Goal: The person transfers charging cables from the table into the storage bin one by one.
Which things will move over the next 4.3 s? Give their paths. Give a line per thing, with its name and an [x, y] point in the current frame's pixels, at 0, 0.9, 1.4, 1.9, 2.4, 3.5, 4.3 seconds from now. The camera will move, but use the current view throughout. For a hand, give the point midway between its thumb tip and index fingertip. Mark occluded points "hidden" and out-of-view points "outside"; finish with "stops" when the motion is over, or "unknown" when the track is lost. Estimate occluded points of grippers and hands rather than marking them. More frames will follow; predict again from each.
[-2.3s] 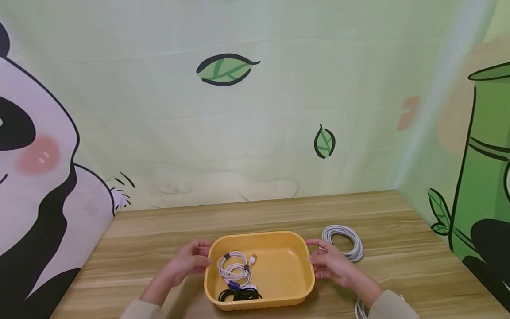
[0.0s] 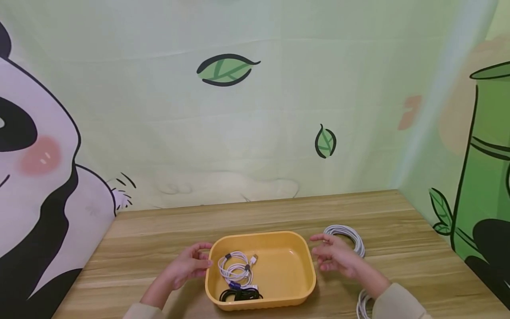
right hand: [304, 239] [315, 228] [323, 222] [329, 220] [337, 220] [348, 225] [348, 229]

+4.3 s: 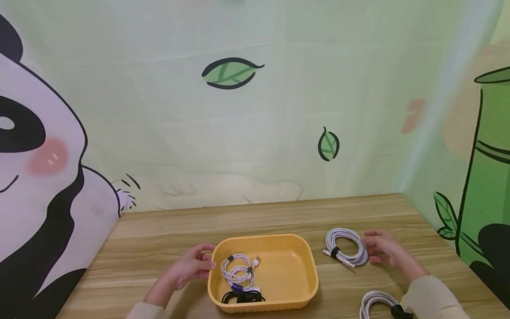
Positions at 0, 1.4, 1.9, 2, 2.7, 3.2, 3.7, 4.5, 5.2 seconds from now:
large coiled white cable with thin black strap: [347, 247] [347, 247] [347, 247] [347, 247] [348, 246] [348, 245] [347, 243] [344, 239] [339, 236]
right hand: [351, 232] [348, 236] [347, 237] [347, 237] [349, 238] [350, 237] [349, 235] [347, 230] [342, 226]

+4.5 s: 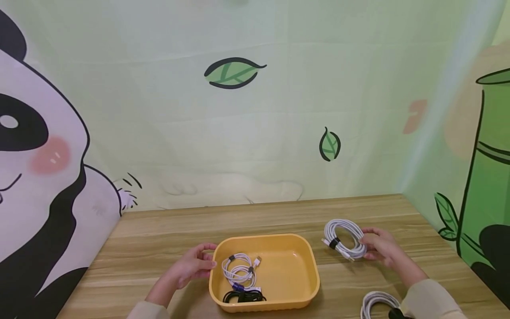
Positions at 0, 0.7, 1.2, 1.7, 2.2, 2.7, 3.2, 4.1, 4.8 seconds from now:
large coiled white cable with thin black strap: [345, 239] [340, 236] [336, 235] [325, 235] [318, 237] [314, 238] [309, 240] [300, 245] [294, 252]
right hand: [348, 231] [343, 226] [339, 225] [330, 224] [324, 224] [319, 225] [315, 226] [306, 230] [299, 234]

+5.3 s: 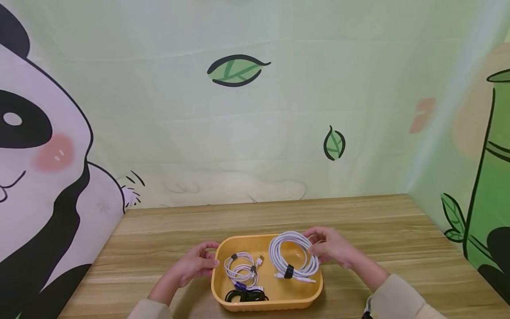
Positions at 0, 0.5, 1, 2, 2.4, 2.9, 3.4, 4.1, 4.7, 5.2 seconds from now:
large coiled white cable with thin black strap: [293, 256] [291, 259] [288, 262] [285, 269] [284, 273] [284, 274] [284, 277] stops
right hand: [299, 238] [296, 239] [292, 242] [288, 247] [286, 249] [285, 250] [284, 254] stops

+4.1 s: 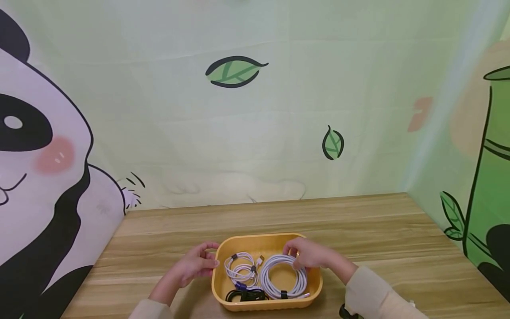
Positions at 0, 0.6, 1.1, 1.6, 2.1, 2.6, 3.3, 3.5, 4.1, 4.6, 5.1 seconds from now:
right hand: [284, 254] [285, 256] [284, 257] [283, 255] [285, 250] [289, 245] [298, 244] [301, 243] [313, 245] [320, 247] [326, 252]

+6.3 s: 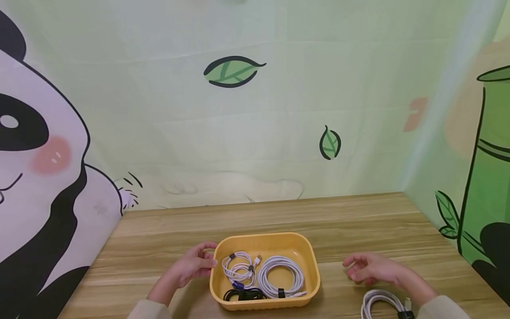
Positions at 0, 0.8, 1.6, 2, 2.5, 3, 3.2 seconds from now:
right hand: [337, 262] [347, 270] [357, 278] [360, 280] stops

